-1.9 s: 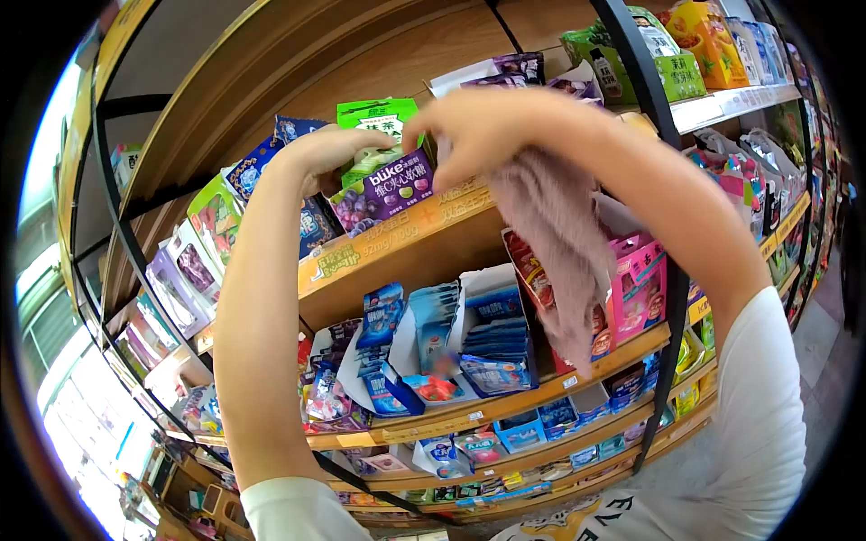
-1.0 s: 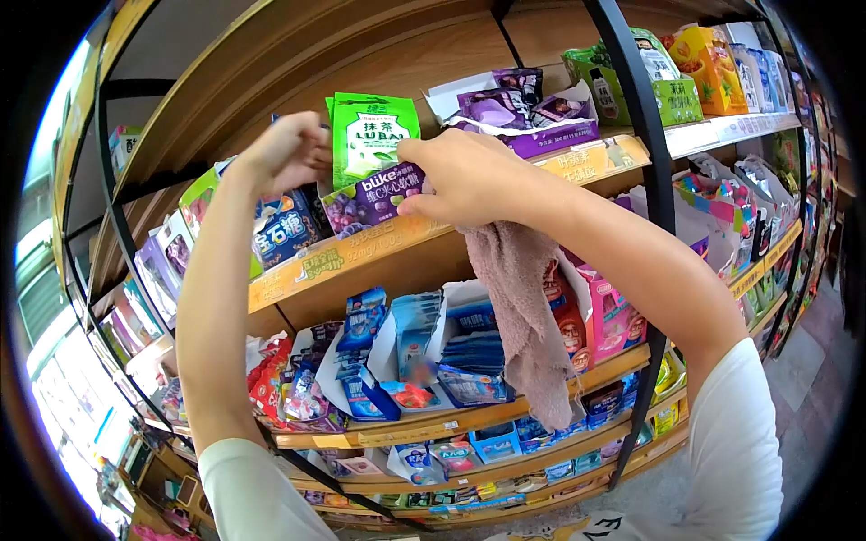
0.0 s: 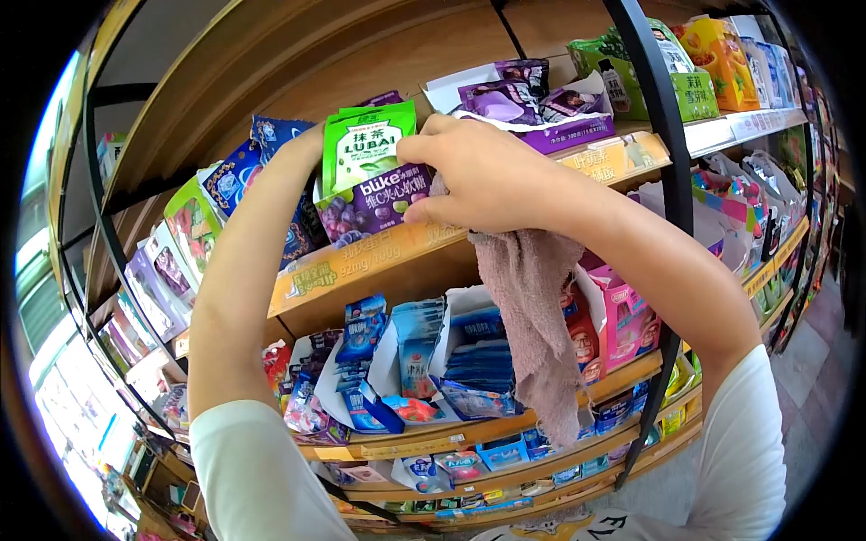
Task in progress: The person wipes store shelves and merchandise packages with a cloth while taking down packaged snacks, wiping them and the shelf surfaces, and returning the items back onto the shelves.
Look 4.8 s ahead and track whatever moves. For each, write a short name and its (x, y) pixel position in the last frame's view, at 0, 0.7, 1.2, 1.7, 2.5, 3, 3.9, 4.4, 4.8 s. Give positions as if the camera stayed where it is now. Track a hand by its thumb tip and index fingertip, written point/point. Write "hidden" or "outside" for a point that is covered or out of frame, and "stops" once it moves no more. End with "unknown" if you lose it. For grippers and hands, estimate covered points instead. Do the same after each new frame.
pinkish-grey cleaning cloth: (530, 311) (531, 267) (520, 262) (515, 279) (716, 304) (799, 381) (750, 456) (818, 351) (811, 356)
purple Blike candy display box: (375, 202) (378, 206) (387, 208) (394, 212) (379, 197) (382, 191) stops
green matcha candy packets: (368, 143) (372, 153) (381, 153) (382, 157) (378, 145) (412, 151) stops
left hand: (361, 151)/(362, 121) (354, 142)/(353, 101) (366, 104)/(359, 87) (354, 117)/(337, 102) (354, 225)/(327, 200) (374, 215)/(378, 147) (747, 443)/(741, 441) (831, 361)/(825, 350) (771, 75)/(763, 60)
right hand: (417, 211)/(411, 159) (431, 215)/(412, 182) (429, 225)/(411, 186) (436, 219)/(401, 184) (682, 247)/(677, 189) (787, 349)/(789, 321) (771, 464)/(772, 443) (805, 373)/(800, 360) (819, 351)/(811, 347)

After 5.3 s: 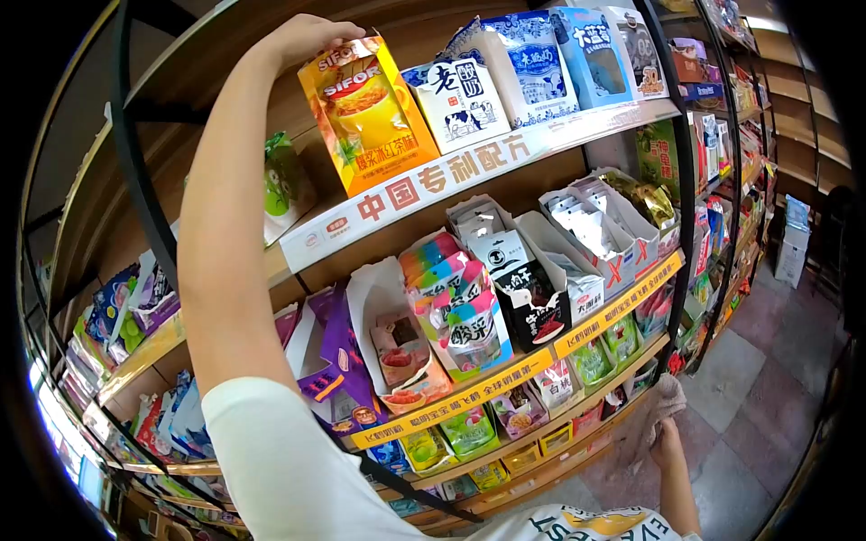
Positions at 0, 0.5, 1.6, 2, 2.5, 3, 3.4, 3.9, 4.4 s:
pinkish-grey cleaning cloth: (658, 410) (643, 396) (666, 397) (653, 407) (627, 381) (638, 423) (614, 424) (660, 425) (677, 422)
yellow SIFOR snack pouch: hidden hidden (646, 394) (628, 413) (625, 430) (613, 420) (605, 475) (591, 432) hidden
left hand: (363, 31)/(347, 43) (351, 39)/(343, 66) (635, 359)/(636, 341) (612, 398)/(617, 393) (608, 417)/(616, 410) (596, 413)/(610, 402) (592, 415)/(597, 405) (593, 395)/(622, 376) unknown
right hand: (660, 413)/(653, 399) (651, 391)/(643, 380) (659, 386)/(649, 371) (653, 402)/(647, 394) (623, 391)/(615, 382) (627, 432)/(626, 415) (610, 441)/(608, 414) (662, 423)/(657, 410) (679, 421)/(673, 412)

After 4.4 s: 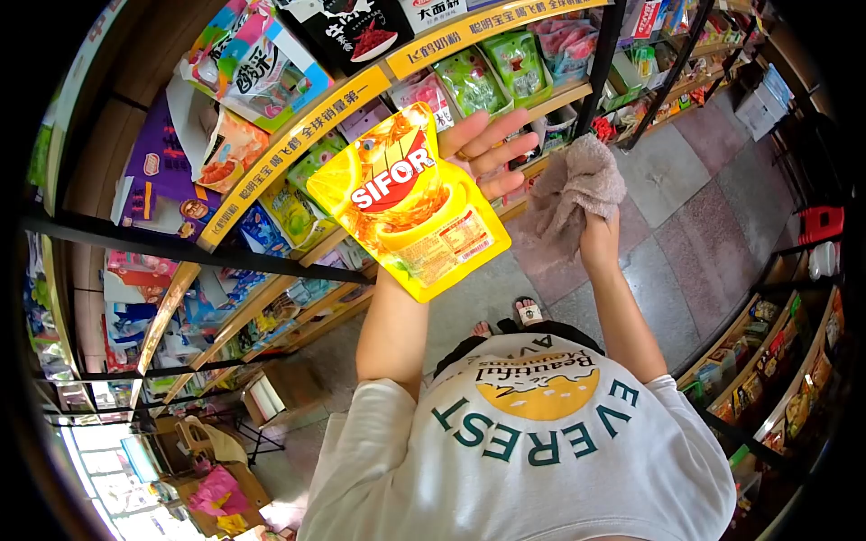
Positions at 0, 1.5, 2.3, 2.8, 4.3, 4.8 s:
pinkish-grey cleaning cloth: (579, 192) (581, 171) (573, 134) (524, 131) (478, 126) (498, 136)
right hand: (582, 192)/(575, 175) (590, 169)/(583, 155) (576, 139)/(573, 126) (526, 128)/(527, 110) (485, 113)/(479, 102) (502, 121)/(500, 106)

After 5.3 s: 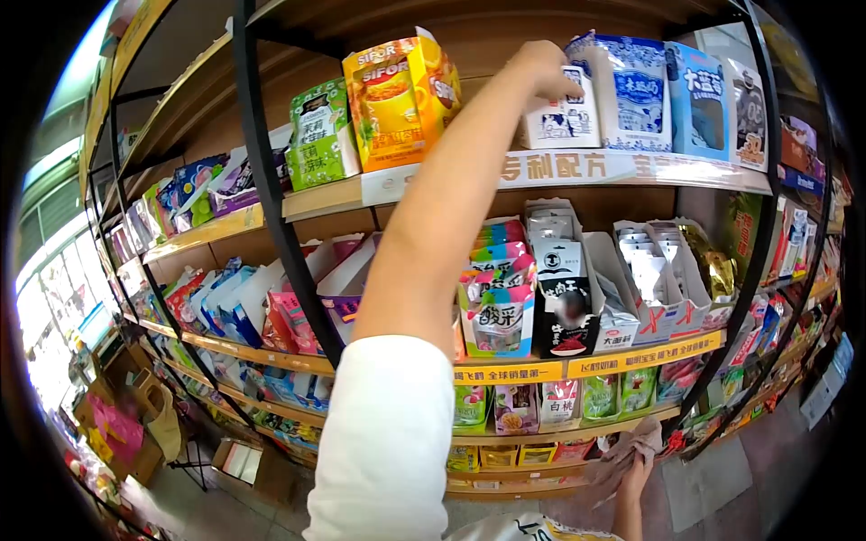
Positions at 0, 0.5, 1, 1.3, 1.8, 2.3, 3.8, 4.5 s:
pinkish-grey cleaning cloth: (626, 453) (653, 424) (634, 453) (651, 457) (650, 461) (646, 461) (635, 498) (611, 442)
white yogurt candy box with cow print: (560, 108) (589, 162) (623, 363) (639, 383) (643, 384) (630, 382) (610, 458) (596, 471)
left hand: (579, 98)/(561, 80) (579, 162)/(592, 135) (613, 420)/(628, 414) (633, 428)/(648, 421) (637, 434)/(660, 422) (626, 439)/(653, 412) (598, 481)/(587, 447) (582, 469)/(589, 468)
right hand: (637, 449)/(633, 445) (673, 420)/(662, 404) (658, 411)/(630, 389) (657, 422)/(636, 403) (647, 425)/(634, 410) (646, 425)/(629, 412) (637, 471)/(614, 467) (627, 439)/(620, 419)

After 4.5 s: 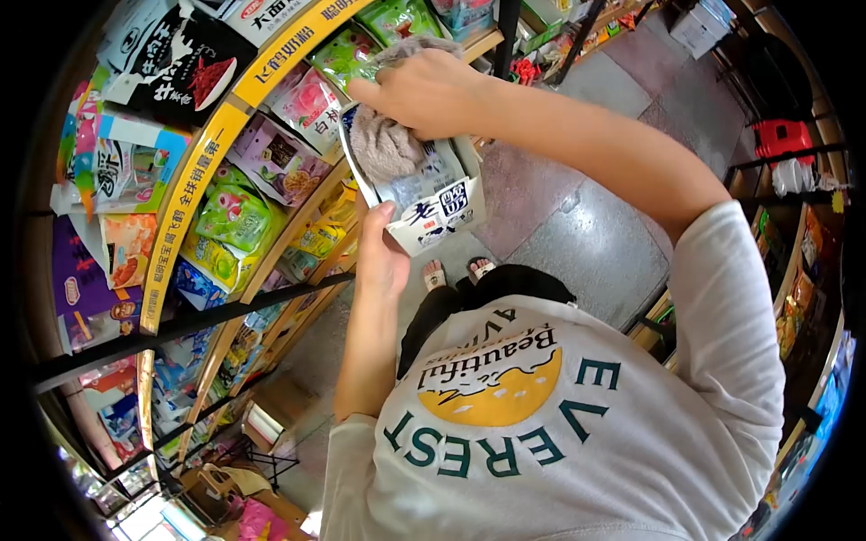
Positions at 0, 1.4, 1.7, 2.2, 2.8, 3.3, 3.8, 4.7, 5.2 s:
pinkish-grey cleaning cloth: (390, 135) outside (461, 20) (516, 59) (537, 87) (486, 69) (538, 39) (552, 90) (551, 92)
white yogurt candy box with cow print: (417, 176) (387, 137) (373, 109) hidden hidden hidden hidden hidden hidden
left hand: (377, 202)/(394, 186) (334, 189)/(357, 157) (315, 166)/(344, 130) unknown
right hand: (414, 113)/(374, 96) outside (437, 52)/(427, 33) (518, 39)/(485, 31) (551, 56)/(526, 51) (487, 53)/(468, 52) (536, 21)/(509, 23) (561, 63)/(523, 64) (560, 70)/(525, 69)

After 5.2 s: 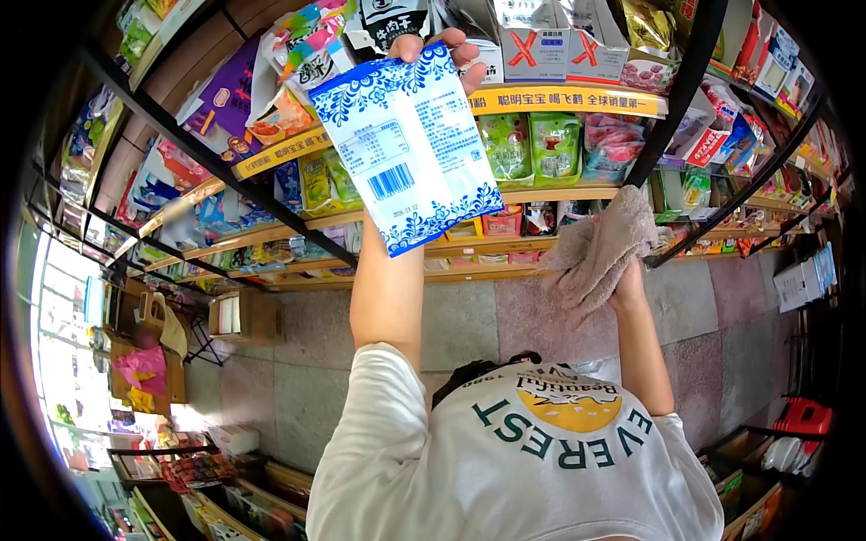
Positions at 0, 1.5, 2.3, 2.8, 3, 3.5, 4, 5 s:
pinkish-grey cleaning cloth: (602, 250) (597, 191) (622, 209) (635, 203) (641, 193) (608, 159) (597, 146) (628, 170)
blue and white patterned snack pouch: (406, 149) (541, 205) (596, 137) outside hidden hidden hidden hidden
left hand: (388, 63)/(403, 62) (552, 140)/(554, 136) (561, 92)/(592, 90) outside unknown
right hand: (618, 238)/(597, 224) (593, 162)/(587, 135) (626, 203)/(632, 176) (656, 174)/(646, 154) (656, 170)/(648, 152) (627, 141)/(623, 123) (612, 126)/(608, 113) (641, 165)/(640, 139)

